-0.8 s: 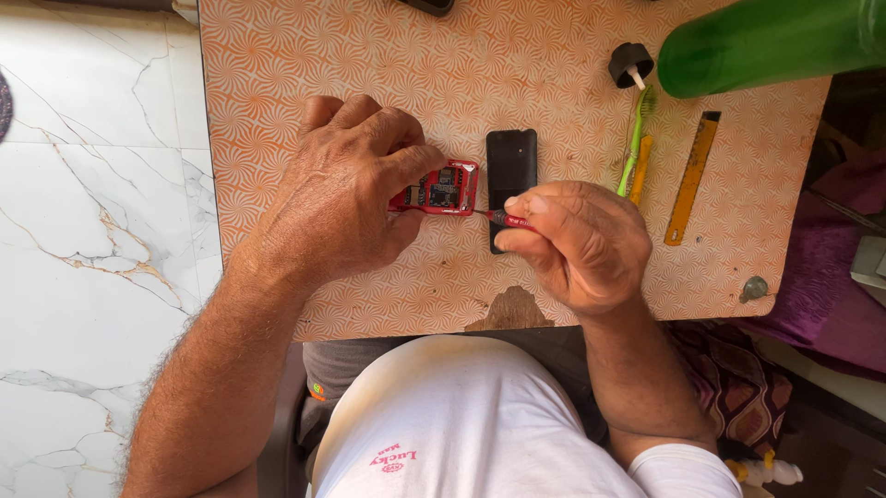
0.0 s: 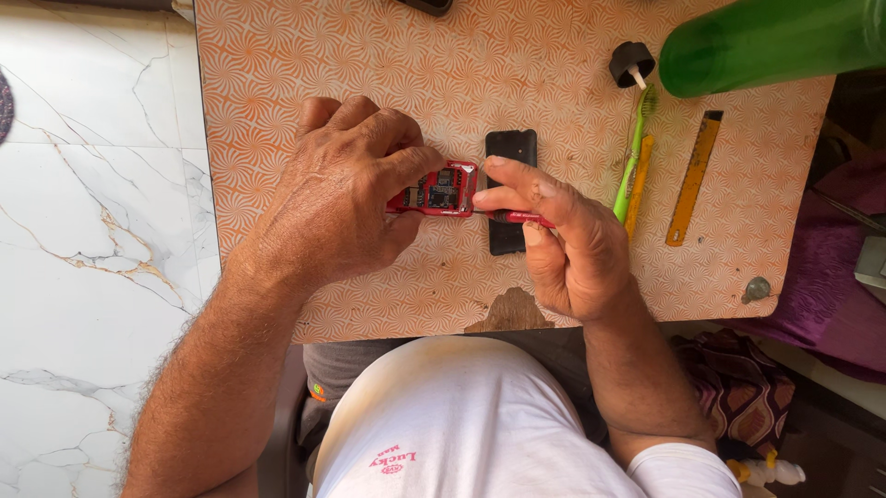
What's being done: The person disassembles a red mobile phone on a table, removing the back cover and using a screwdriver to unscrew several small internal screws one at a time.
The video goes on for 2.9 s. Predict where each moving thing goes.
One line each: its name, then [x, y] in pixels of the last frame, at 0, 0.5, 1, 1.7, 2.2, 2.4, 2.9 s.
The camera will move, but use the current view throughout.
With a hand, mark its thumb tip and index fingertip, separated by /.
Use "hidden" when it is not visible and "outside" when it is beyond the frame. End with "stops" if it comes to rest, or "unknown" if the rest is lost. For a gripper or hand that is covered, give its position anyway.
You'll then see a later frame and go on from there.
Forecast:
right hand: [531, 228]/[541, 191] [515, 223]/[527, 197] [508, 228]/[530, 197] [510, 231]/[530, 210] [517, 227]/[532, 200] [516, 224]/[531, 187] [511, 220]/[530, 200]

